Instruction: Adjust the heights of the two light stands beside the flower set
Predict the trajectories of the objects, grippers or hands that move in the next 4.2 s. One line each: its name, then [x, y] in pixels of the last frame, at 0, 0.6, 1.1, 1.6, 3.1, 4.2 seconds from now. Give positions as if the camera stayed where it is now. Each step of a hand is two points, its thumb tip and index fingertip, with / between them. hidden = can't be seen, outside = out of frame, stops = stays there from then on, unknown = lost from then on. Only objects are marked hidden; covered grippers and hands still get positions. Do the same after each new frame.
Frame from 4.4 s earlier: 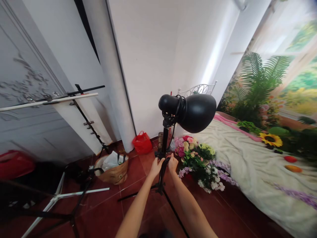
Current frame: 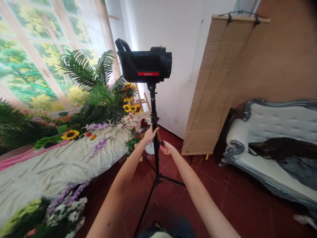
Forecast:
light stand with black ZHEYU studio light: [154, 118] [154, 116] [152, 115] [154, 125] [155, 132] [154, 132]
left hand: [158, 129]/[156, 126] [159, 121]/[158, 124] [158, 121]/[157, 123] [159, 128]/[158, 131] [159, 137]/[158, 139] [159, 137]/[158, 139]
right hand: [164, 142]/[162, 146] [161, 141]/[162, 143] [164, 144]/[163, 143] [167, 149]/[167, 144] [163, 144]/[163, 141] [162, 140]/[162, 145]

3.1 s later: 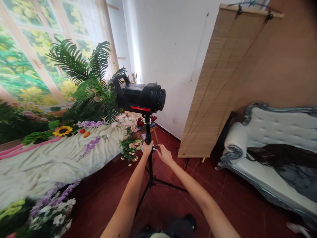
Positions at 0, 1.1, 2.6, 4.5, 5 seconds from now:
light stand with black ZHEYU studio light: [148, 136] [148, 135] [147, 135] [147, 156] hidden
right hand: [157, 150]/[157, 146] [156, 145]/[156, 150] [155, 148]/[156, 148] outside unknown

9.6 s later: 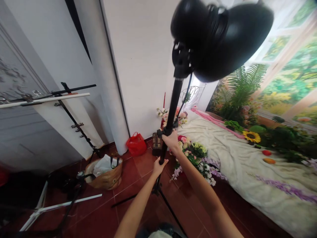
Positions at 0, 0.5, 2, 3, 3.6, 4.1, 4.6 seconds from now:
right hand: [162, 134]/[163, 134] [163, 133]/[164, 134] [172, 159]/[170, 156] [170, 161]/[168, 158] [168, 158]/[168, 164] [168, 158]/[167, 159] [169, 159]/[166, 160]

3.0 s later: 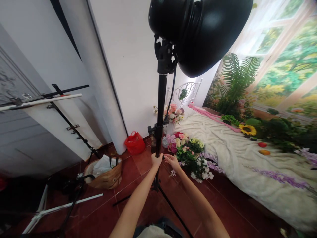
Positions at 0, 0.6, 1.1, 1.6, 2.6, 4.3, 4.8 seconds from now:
light stand with black dome lamp: [160, 115] [161, 115] [159, 115] [160, 115] [161, 115] [159, 116] [158, 135]
left hand: [162, 154]/[161, 157] [162, 154]/[161, 157] [163, 154]/[161, 157] [163, 154]/[162, 157] [163, 155]/[161, 157] [162, 152]/[161, 155] [169, 163]/[163, 160]

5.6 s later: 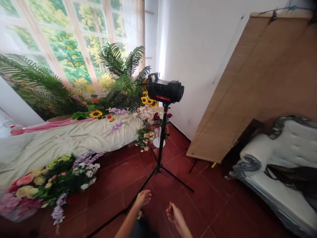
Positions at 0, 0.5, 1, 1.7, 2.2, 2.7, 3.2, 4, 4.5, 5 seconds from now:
light stand with black ZHEYU studio light: [163, 128] [163, 128] [165, 123] [164, 124] [164, 125] [163, 124] [164, 124] [168, 110] stops
left hand: [149, 189]/[150, 192] [162, 130]/[160, 125] [166, 125]/[164, 124] [167, 125]/[166, 126] [167, 126]/[166, 127] [167, 126]/[166, 127] [167, 126]/[165, 125] [166, 126]/[165, 126] stops
right hand: [170, 201]/[170, 208] [171, 153]/[171, 155] [169, 132]/[167, 134] [168, 131]/[169, 134] [167, 133]/[168, 133] [166, 133]/[167, 133] [161, 127]/[166, 121] [159, 108]/[162, 109] [159, 106]/[161, 106] [166, 112]/[165, 111]

